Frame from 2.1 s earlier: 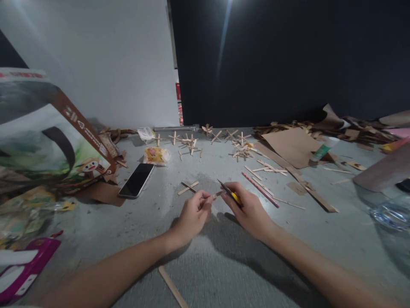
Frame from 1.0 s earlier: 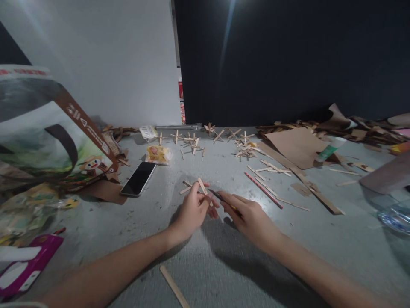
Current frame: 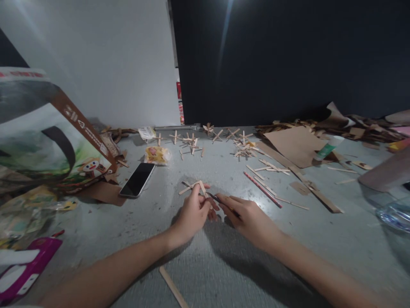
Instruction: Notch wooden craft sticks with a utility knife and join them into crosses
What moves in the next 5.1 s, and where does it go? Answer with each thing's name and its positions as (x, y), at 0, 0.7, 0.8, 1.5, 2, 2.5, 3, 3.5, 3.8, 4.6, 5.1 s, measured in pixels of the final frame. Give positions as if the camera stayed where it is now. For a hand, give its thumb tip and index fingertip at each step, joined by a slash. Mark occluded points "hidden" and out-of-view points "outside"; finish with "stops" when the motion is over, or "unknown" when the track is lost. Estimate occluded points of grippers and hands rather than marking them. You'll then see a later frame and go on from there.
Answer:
yellow and black utility knife: (218, 200) (220, 202) (221, 203) (232, 217) (236, 218) (234, 220) (238, 218) (236, 205) (232, 207) (226, 205) (220, 220)
wooden craft stick: (204, 189) (205, 190) (205, 190) (205, 191) (206, 191) (205, 190) (207, 190) (216, 201) (215, 200) (213, 201) (197, 188)
left hand: (214, 200)/(210, 191) (214, 202)/(212, 193) (213, 203)/(212, 194) (217, 202)/(212, 193) (208, 204)/(212, 194) (209, 201)/(211, 195) (216, 199)/(212, 196) (226, 212)/(220, 204) (225, 215)/(223, 205) (225, 216)/(218, 209) (211, 189)/(202, 187)
right hand: (221, 206)/(210, 200) (224, 208)/(211, 202) (224, 208)/(211, 204) (215, 205)/(215, 214) (216, 205)/(215, 210) (216, 203)/(215, 209) (225, 201)/(219, 208) (219, 203)/(222, 205) (219, 204)/(217, 207) (216, 205)/(218, 211) (213, 219)/(211, 220)

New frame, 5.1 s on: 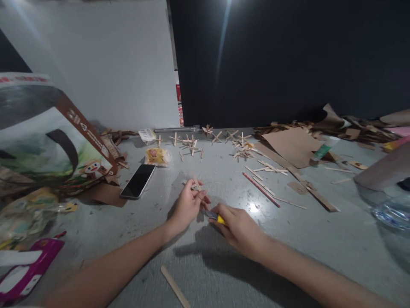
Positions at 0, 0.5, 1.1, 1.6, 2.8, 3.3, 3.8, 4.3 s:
yellow and black utility knife: (220, 220) (231, 204) (235, 217) (231, 222) (243, 204) (235, 205) (230, 206) (236, 199)
wooden craft stick: (197, 188) (201, 186) (208, 214) (207, 217) (217, 193) (220, 194) (216, 188) (208, 191)
left hand: (211, 189)/(203, 187) (215, 192)/(204, 186) (217, 210)/(215, 195) (214, 217)/(223, 194) (222, 197)/(218, 199) (227, 203)/(219, 203) (222, 198)/(215, 196) (216, 194)/(217, 196)
right hand: (213, 219)/(211, 220) (219, 202)/(218, 207) (227, 212)/(214, 209) (227, 213)/(214, 213) (226, 196)/(223, 197) (224, 200)/(218, 198) (228, 205)/(217, 199) (224, 194)/(222, 187)

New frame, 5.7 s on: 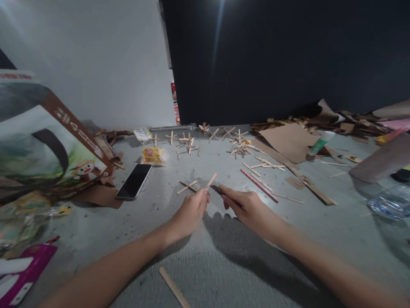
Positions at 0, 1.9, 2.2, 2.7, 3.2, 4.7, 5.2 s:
yellow and black utility knife: (221, 192) (233, 216) (232, 218) (229, 222) (227, 226) (234, 217) (234, 210)
left hand: (209, 193)/(206, 205) (205, 201)/(204, 204) (204, 198)/(204, 203) (205, 196)/(205, 204) (210, 190)/(207, 207) (214, 189)/(206, 205) (213, 188)/(207, 202)
right hand: (223, 197)/(214, 197) (210, 198)/(216, 209) (212, 197)/(208, 203) (212, 198)/(212, 207) (209, 201)/(215, 215) (214, 200)/(221, 208) (219, 193)/(219, 203)

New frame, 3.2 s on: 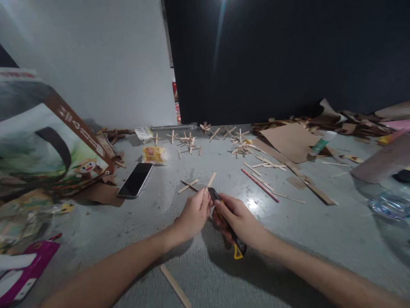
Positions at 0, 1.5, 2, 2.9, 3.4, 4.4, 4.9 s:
yellow and black utility knife: (227, 224) (235, 216) (235, 209) (237, 204) (234, 200) (225, 207) (237, 192)
wooden craft stick: (209, 183) (211, 184) (210, 183) (215, 198) (217, 199) (206, 182) (216, 194)
left hand: (211, 189)/(208, 205) (215, 188)/(207, 204) (214, 187)/(208, 201) (221, 196)/(217, 212) (221, 208)/(215, 216) (210, 185)/(206, 199) (220, 196)/(213, 212)
right hand: (210, 200)/(215, 213) (215, 198)/(222, 207) (220, 192)/(220, 202) (223, 199)/(214, 199) (219, 197)/(218, 200) (218, 207)/(212, 207) (226, 187)/(224, 178)

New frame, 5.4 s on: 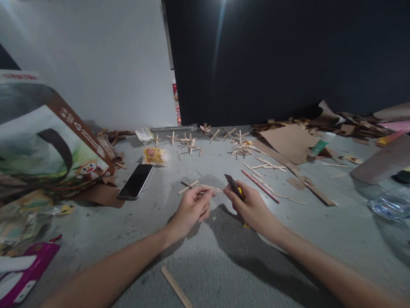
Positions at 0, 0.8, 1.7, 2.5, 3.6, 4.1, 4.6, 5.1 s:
yellow and black utility knife: (237, 192) (226, 201) (223, 208) (221, 211) (226, 205) (226, 202) (224, 206) (223, 205)
wooden craft stick: (210, 188) (200, 188) (201, 191) (199, 190) (207, 186) (208, 184) (206, 185) (202, 184)
left hand: (216, 189)/(214, 197) (214, 192)/(207, 189) (210, 200)/(208, 186) (210, 194)/(204, 184) (211, 197)/(208, 195) (211, 195)/(210, 199) (210, 193)/(209, 198) (210, 190)/(205, 193)
right hand: (223, 188)/(229, 197) (221, 202)/(212, 190) (216, 210)/(204, 204) (223, 213)/(204, 200) (220, 206)/(207, 195) (223, 207)/(209, 190) (215, 203)/(207, 196) (216, 207)/(208, 196)

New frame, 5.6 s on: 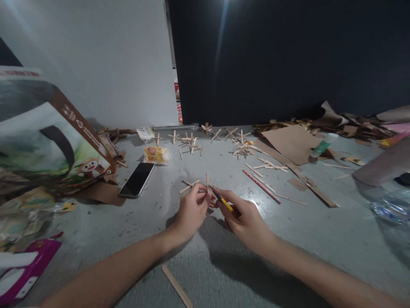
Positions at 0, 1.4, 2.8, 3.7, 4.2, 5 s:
yellow and black utility knife: (226, 204) (227, 200) (236, 197) (228, 202) (230, 200) (235, 196)
wooden craft stick: (207, 184) (205, 183) (220, 201) (220, 196) (219, 195) (220, 201)
left hand: (215, 190)/(209, 195) (215, 190)/(207, 188) (225, 208)/(221, 204) (225, 209)/(221, 205) (226, 207)/(219, 204) (226, 204)/(221, 210)
right hand: (219, 203)/(208, 194) (219, 200)/(213, 190) (218, 195)/(226, 201) (225, 203)/(219, 197) (222, 198)/(221, 201) (221, 191)/(230, 202)

